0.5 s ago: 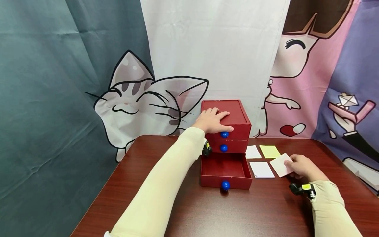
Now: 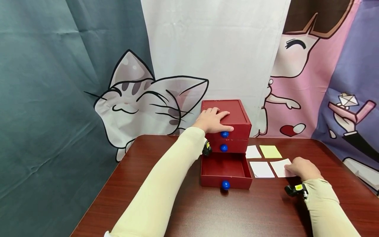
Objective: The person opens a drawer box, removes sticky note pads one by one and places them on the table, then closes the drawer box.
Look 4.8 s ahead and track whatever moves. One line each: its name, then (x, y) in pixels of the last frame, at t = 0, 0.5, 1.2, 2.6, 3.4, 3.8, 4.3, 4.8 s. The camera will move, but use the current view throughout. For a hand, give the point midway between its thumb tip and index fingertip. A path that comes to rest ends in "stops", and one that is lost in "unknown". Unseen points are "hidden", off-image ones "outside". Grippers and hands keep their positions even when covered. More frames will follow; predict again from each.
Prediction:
red drawer with blue knob: (226, 174) (226, 174) (226, 174) (226, 172) (226, 172) (225, 170) (224, 165) (224, 161)

